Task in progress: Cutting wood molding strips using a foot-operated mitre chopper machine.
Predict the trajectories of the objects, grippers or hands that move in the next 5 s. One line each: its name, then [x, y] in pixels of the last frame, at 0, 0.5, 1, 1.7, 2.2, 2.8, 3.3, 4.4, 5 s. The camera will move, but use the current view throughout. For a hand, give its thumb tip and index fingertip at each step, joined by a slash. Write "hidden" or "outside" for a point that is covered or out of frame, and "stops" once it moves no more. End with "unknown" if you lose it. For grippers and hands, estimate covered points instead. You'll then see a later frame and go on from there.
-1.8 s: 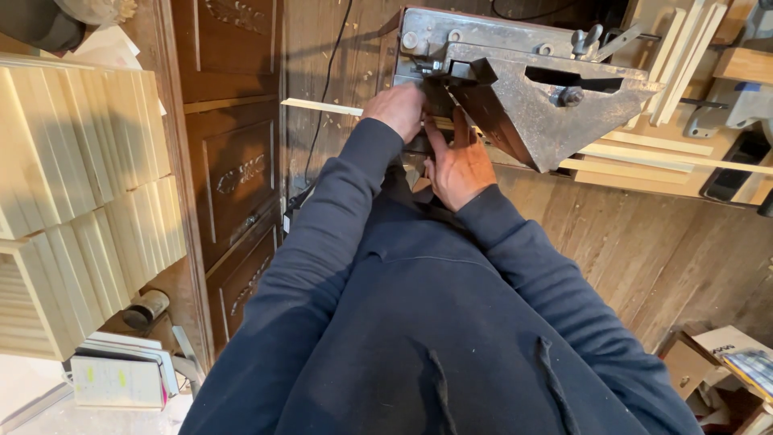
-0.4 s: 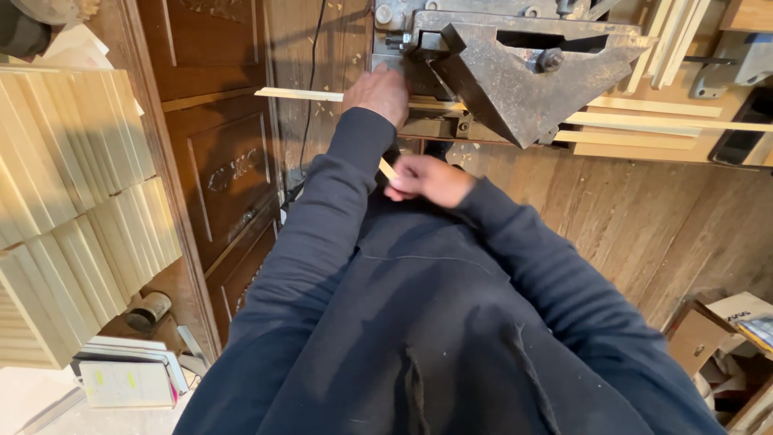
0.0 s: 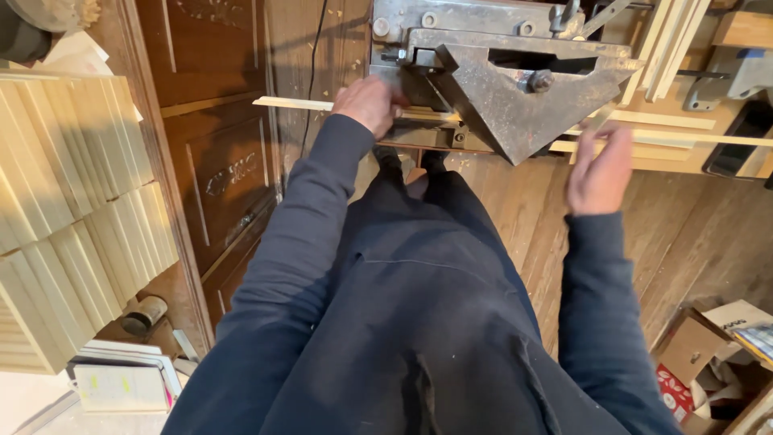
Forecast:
long pale wood molding strip: [441, 117] [440, 113] [440, 114] [441, 114] [437, 116] [431, 117] [430, 116] [433, 117] [424, 118]
right hand: [590, 136]/[596, 139] [593, 111]/[606, 111] [596, 114]/[603, 98] [593, 111]/[600, 98] [588, 112]/[597, 105] [594, 115]/[603, 116] [565, 118]/[563, 96] [530, 129]/[529, 104] [511, 130]/[512, 116]

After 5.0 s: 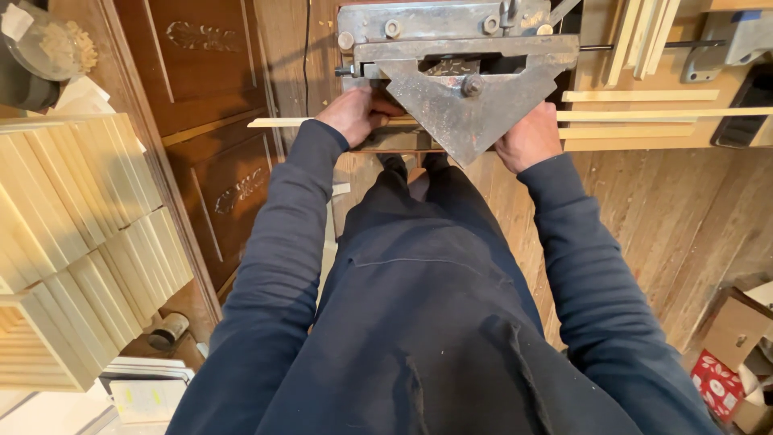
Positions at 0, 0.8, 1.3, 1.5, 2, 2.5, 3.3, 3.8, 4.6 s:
long pale wood molding strip: [405, 121] [406, 120] [412, 115] [414, 115] [399, 119] [388, 121] [387, 121] [385, 120] [411, 119]
right hand: [493, 126]/[493, 111] [483, 132]/[490, 116] [479, 128]/[487, 103] [486, 123]/[499, 106] [475, 124]/[478, 105] [480, 137]/[483, 112] [458, 135]/[456, 107] [465, 132]/[468, 114] [475, 126]/[484, 104]

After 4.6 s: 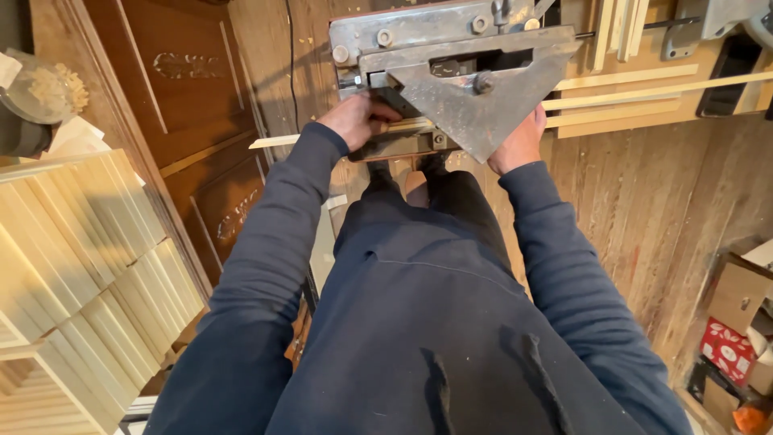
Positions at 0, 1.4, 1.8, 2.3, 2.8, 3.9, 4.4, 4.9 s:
left hand: [380, 128]/[395, 118] [387, 113]/[399, 100] stops
right hand: [478, 123]/[485, 101] [481, 107]/[493, 76] [488, 104]/[492, 81] [491, 106]/[495, 85] [488, 110]/[494, 82] [489, 114]/[498, 88] stops

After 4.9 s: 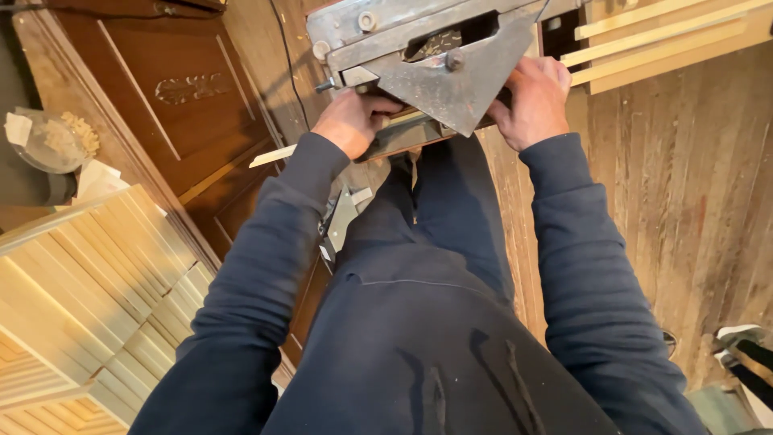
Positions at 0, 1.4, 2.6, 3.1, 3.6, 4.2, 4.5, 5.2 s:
long pale wood molding strip: [407, 116] [409, 123] [407, 124] [403, 132] [402, 133] [402, 133] [402, 130] [413, 121]
left hand: [384, 118]/[394, 107] [377, 118]/[388, 110] [375, 129]/[387, 123] [372, 135]/[385, 129] [376, 135]/[388, 127] [380, 135]/[384, 127] [377, 135]/[385, 125] [368, 126]/[370, 120]
right hand: [489, 104]/[491, 78] [493, 103]/[488, 81] [502, 95]/[494, 76] [509, 103]/[512, 92] [424, 146]/[431, 149] [424, 141]/[430, 146] [428, 159]/[439, 149] [385, 178]/[383, 125]

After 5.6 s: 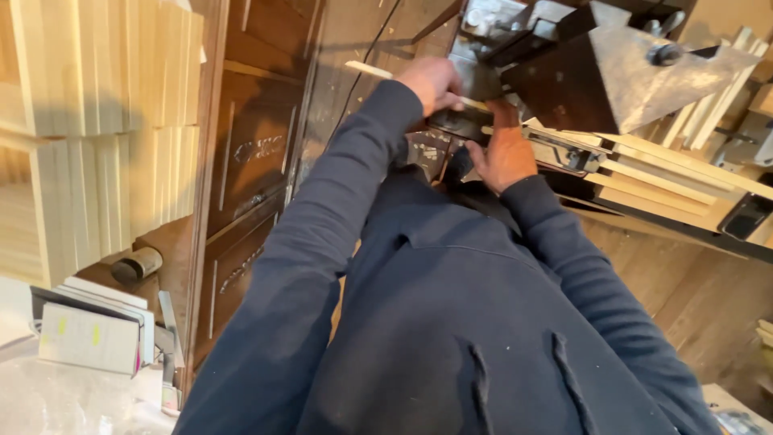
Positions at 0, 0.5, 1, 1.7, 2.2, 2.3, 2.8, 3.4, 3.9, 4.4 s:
long pale wood molding strip: [483, 106] [466, 103] [457, 103] [466, 110] [475, 110] [481, 112] [475, 111] [472, 113] [469, 111] [462, 112]
left hand: [455, 100]/[455, 92] [356, 76]/[360, 65] [358, 72]/[354, 65] [352, 76]/[350, 69] [438, 52]/[442, 50] [477, 83]/[477, 80] [461, 110]/[468, 105] [463, 115]/[468, 110] [458, 111]/[460, 104] [443, 110]/[422, 103]

